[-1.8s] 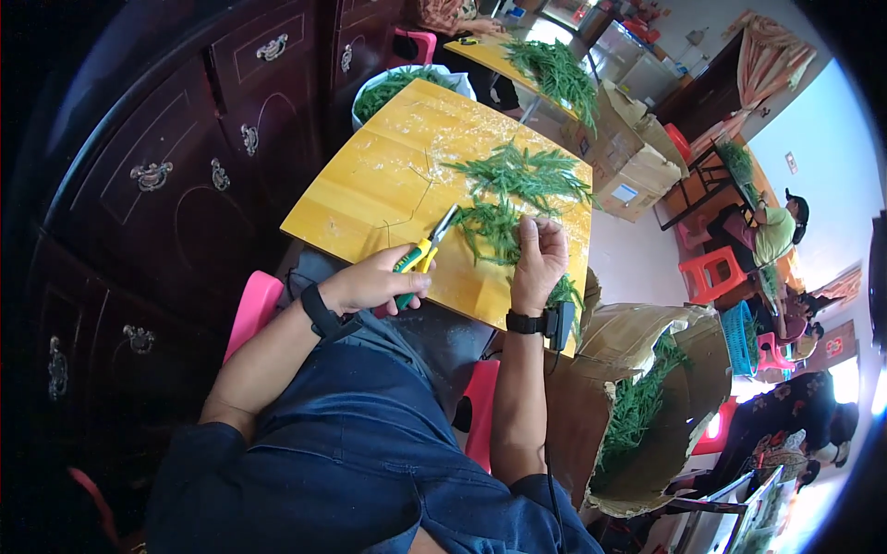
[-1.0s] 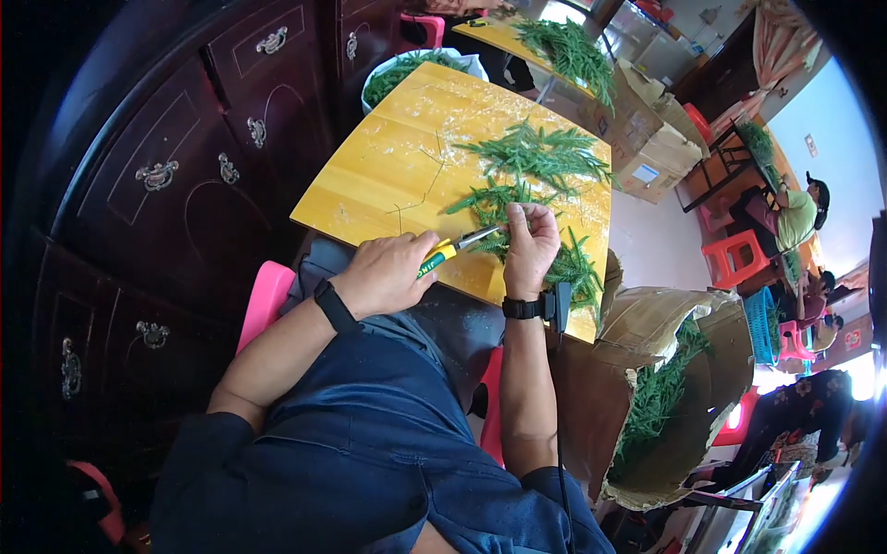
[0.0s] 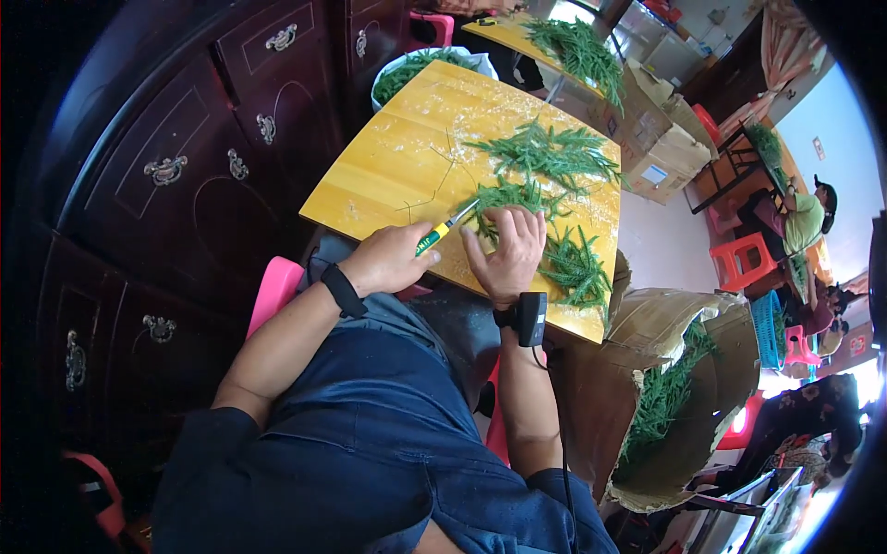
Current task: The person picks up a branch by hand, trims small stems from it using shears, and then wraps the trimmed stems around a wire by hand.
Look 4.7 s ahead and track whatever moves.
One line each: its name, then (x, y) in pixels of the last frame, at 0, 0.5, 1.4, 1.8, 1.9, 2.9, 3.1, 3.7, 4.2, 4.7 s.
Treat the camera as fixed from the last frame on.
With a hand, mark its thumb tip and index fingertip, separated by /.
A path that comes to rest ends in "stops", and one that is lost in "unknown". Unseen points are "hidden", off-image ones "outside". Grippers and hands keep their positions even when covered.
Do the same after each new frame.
yellow and green handled shears: (442, 230) (441, 222) (451, 225) (453, 225) (452, 225) (438, 216) (441, 217) (437, 215) stops
green leafy sprig: (486, 222) (483, 221) (473, 226) (468, 223) (468, 222) (451, 222) (451, 223) (446, 227) (447, 230) (454, 225)
left hand: (434, 256)/(426, 239) (437, 256)/(431, 237) (439, 256)/(438, 223) (434, 253)/(436, 227) (434, 253)/(435, 227) (429, 244)/(431, 215) (425, 246)/(428, 219) (422, 244)/(422, 224) (430, 240)/(423, 240) (435, 231)/(431, 237)
right hand: (487, 224)/(491, 212) (498, 214)/(496, 214) (479, 219)/(474, 224) (476, 216)/(471, 224) (475, 215)/(469, 223) (460, 210)/(460, 218) (461, 210)/(458, 218) (456, 208)/(453, 217) (456, 208)/(454, 219) (467, 205)/(461, 216)

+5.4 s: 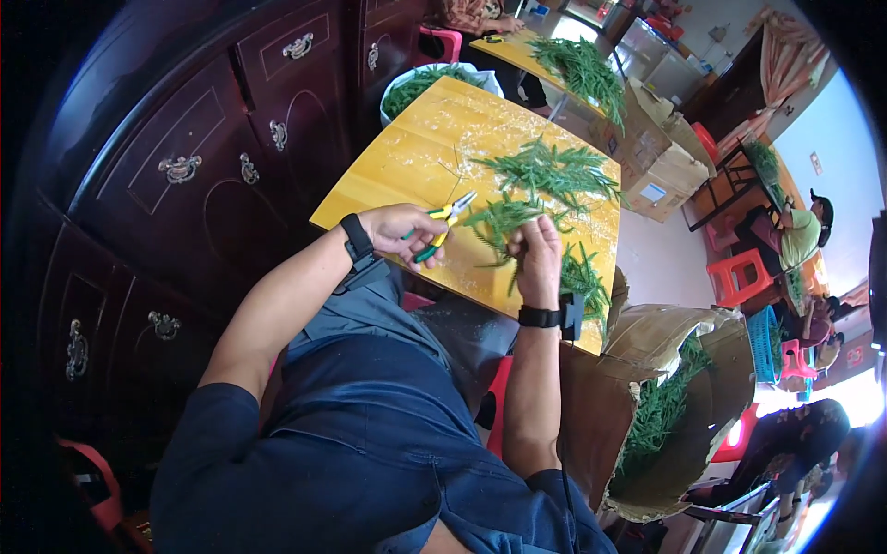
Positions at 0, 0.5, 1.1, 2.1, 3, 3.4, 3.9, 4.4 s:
yellow and green handled shears: (442, 220) (445, 212) (448, 212) (471, 228) (457, 232) (458, 248) (462, 233) (456, 232)
green leafy sprig: (500, 229) (592, 266) hidden hidden hidden hidden hidden hidden
green leafy sprig: hidden hidden (508, 218) (526, 222) (515, 226) (495, 239) (485, 246) (477, 248)
left hand: (443, 229)/(446, 241) (443, 209)/(462, 228) (446, 216)/(464, 230) (468, 264)/(471, 252) (442, 256)/(439, 232) (442, 270)/(441, 246) (457, 262)/(453, 247) (453, 261)/(456, 248)
right hand: (528, 218)/(520, 225) (619, 248)/(613, 248) (521, 206)/(532, 207) (547, 235)/(533, 228) (546, 226)/(548, 208) (504, 228)/(501, 227) (491, 227)/(486, 231) (485, 229)/(481, 230)

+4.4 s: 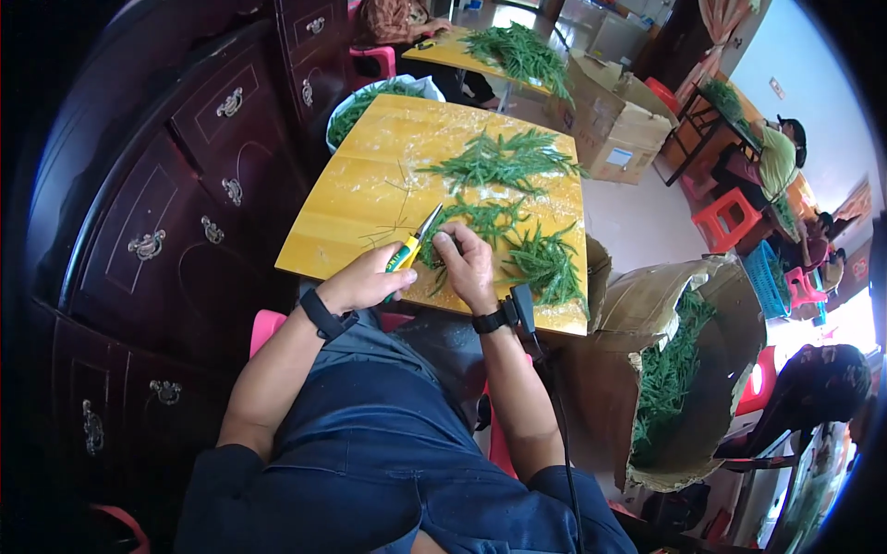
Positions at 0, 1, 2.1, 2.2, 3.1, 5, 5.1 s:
yellow and green handled shears: (412, 247) (410, 254) (411, 251) (411, 250) (382, 250) (412, 251) (410, 251)
green leafy sprig: (435, 258) (424, 264) (425, 258) (426, 258) (522, 258) hidden hidden
left hand: (414, 275)/(416, 262) (407, 288)/(407, 271) (418, 273)/(415, 273) (418, 272)/(415, 273) (387, 262)/(398, 263) (419, 273)/(428, 273) (419, 272)/(426, 271)
right hand: (438, 237)/(436, 238) (426, 243)/(427, 246) (429, 238)/(430, 240) (430, 237)/(431, 239) (528, 217)/(536, 208) (484, 229)/(473, 216) (482, 228)/(471, 214)

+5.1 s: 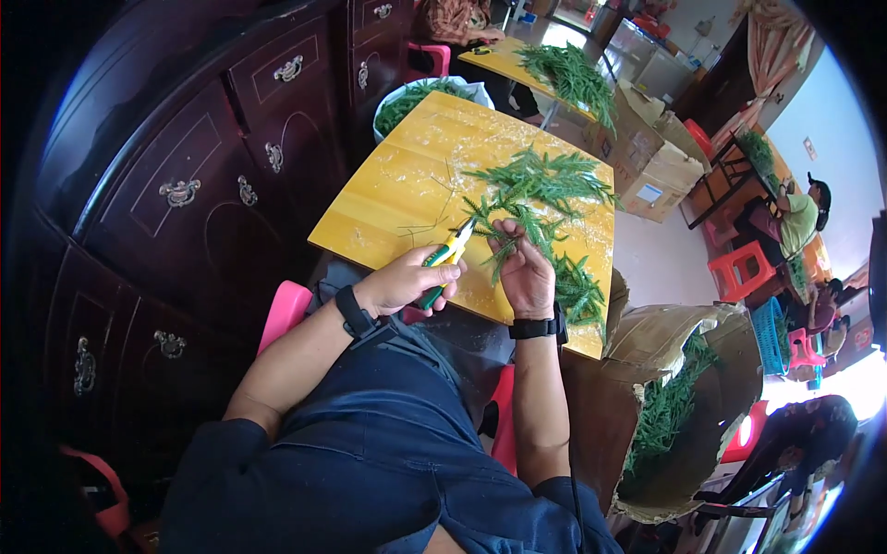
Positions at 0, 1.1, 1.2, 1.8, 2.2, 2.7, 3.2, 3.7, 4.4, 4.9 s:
green leafy sprig: (504, 234) (483, 251) (482, 253) (482, 247) (470, 247) stops
left hand: (460, 270)/(464, 271) (453, 288)/(455, 282) (455, 287)/(456, 281) (448, 287)/(448, 273) (431, 281)/(427, 261) (428, 285)/(433, 262) (435, 279)/(438, 261) (439, 283)/(442, 271) (440, 282)/(444, 270) (450, 273)/(450, 271)
right hand: (525, 240)/(515, 225) (488, 246)/(495, 242) (488, 243)/(495, 241) (492, 245)/(499, 239) (483, 251)/(484, 248) (479, 252)/(482, 247) (475, 247)/(480, 241) (468, 249)/(470, 243) (471, 244)/(477, 238) (474, 240)/(480, 235)

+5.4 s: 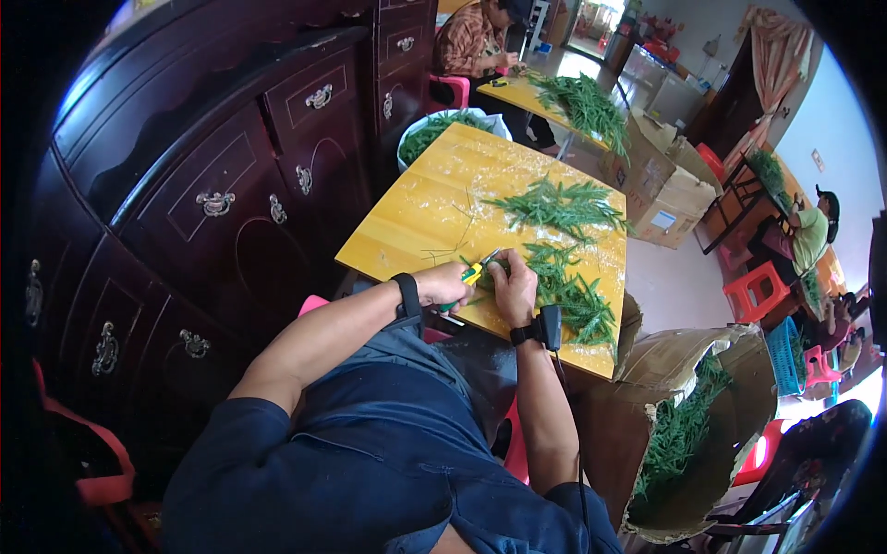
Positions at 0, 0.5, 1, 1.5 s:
yellow and green handled shears: (474, 273) (474, 269) (473, 254) (477, 260)
green leafy sprig: (486, 278) (487, 274) (495, 261) (496, 267)
left hand: (472, 294)/(469, 296) (471, 290)/(468, 294) (473, 275)/(474, 271) (465, 288)/(466, 279)

